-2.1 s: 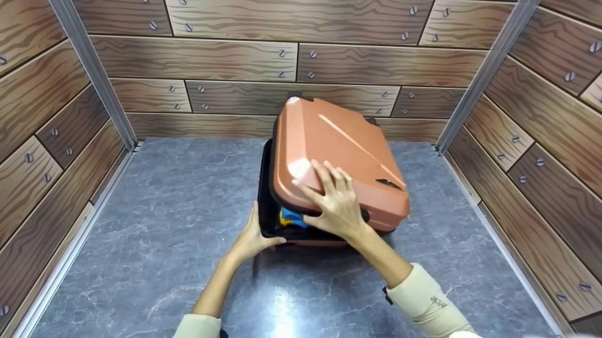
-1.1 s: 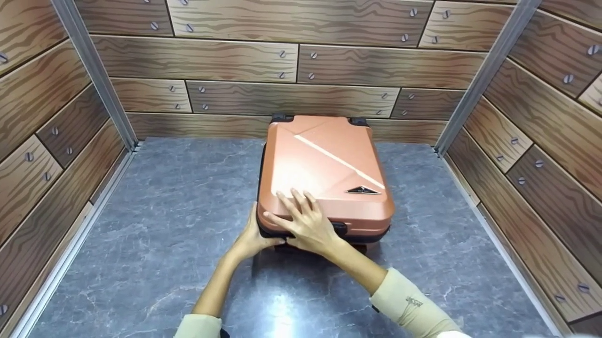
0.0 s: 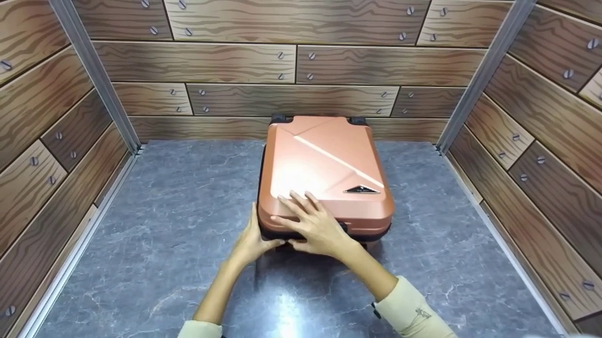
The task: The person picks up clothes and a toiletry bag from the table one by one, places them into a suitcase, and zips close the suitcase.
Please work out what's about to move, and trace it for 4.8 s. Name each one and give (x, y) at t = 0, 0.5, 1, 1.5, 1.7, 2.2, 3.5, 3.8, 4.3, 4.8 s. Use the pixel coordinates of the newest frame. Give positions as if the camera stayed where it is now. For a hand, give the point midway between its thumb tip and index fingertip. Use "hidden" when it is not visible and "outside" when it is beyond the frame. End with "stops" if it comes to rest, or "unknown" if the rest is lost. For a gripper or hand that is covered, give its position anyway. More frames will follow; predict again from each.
left hand: (279, 223) (300, 215) (330, 218) (338, 219) (338, 219) (337, 220) (335, 219) (332, 219) (345, 218) (377, 214)
right hand: (291, 233) (325, 220) (391, 196) (401, 211) (401, 217) (397, 228) (399, 232) (397, 235) stops

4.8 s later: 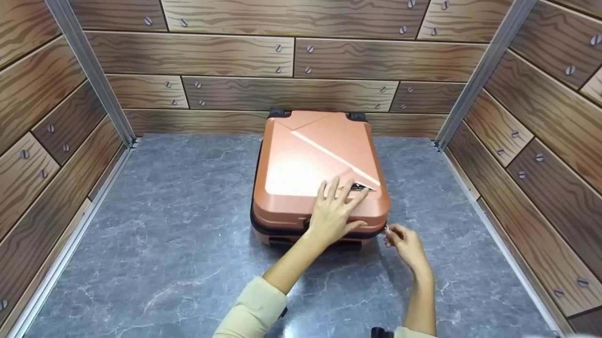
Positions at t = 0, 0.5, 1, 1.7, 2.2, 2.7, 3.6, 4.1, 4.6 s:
left hand: (374, 210) (374, 210) (373, 209) (311, 202) (316, 204) (346, 202) stops
right hand: (391, 234) (391, 239) (382, 249) (381, 247) (384, 241) (401, 209) (402, 206) (398, 211) (397, 215)

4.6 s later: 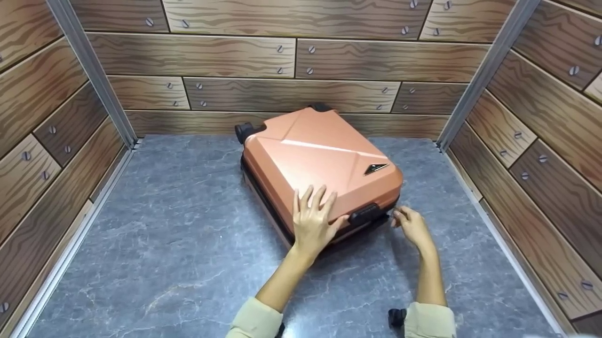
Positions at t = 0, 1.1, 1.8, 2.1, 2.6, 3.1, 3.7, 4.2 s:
left hand: (349, 207) (363, 208) (363, 209) (353, 212) (321, 219) (323, 220) (350, 216) (354, 215)
right hand: (399, 217) (399, 218) (373, 235) (373, 234) (372, 234) (374, 233) (384, 214) (385, 211)

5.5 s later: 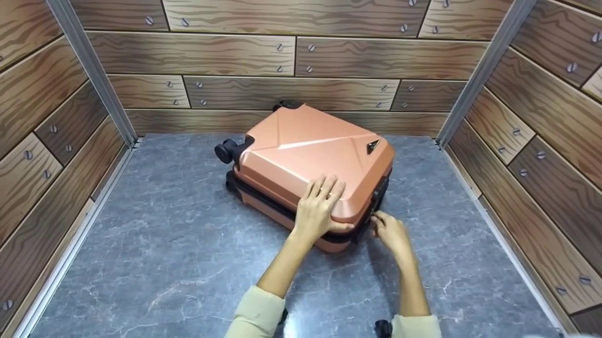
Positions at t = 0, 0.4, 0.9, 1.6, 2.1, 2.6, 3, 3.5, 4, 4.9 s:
left hand: (355, 209) (356, 210) (356, 209) (315, 193) (327, 197) (340, 196) (340, 196) (339, 194) (339, 194) (311, 193)
right hand: (377, 221) (372, 228) (367, 237) (369, 237) (380, 224) (388, 207) (387, 210) (388, 217) (386, 225) (383, 230)

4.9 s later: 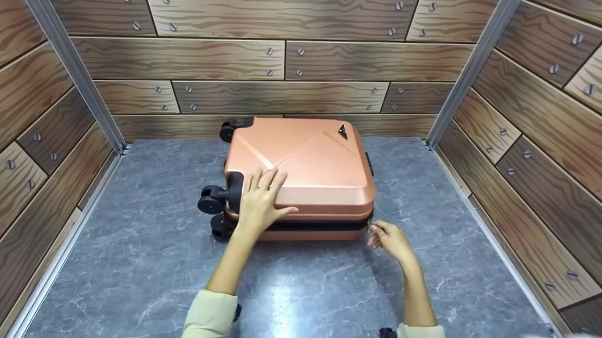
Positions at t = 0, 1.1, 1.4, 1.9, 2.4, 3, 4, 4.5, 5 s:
left hand: (303, 197) (304, 197) (307, 195) (307, 195) (307, 194) (306, 196) (340, 190) stops
right hand: (376, 231) (378, 221) (378, 215) (377, 211) (377, 213) (377, 217) stops

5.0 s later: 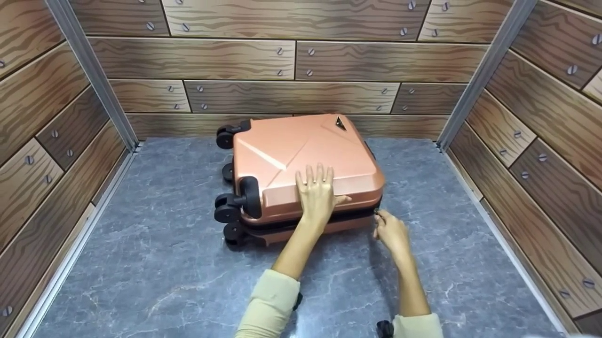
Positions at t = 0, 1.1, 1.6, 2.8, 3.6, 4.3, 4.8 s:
left hand: (347, 189) (347, 188) (348, 189) (304, 192) (306, 194) (314, 191) (312, 193)
right hand: (382, 220) (374, 227) (348, 232) (350, 231) (350, 230) (357, 217) (357, 212)

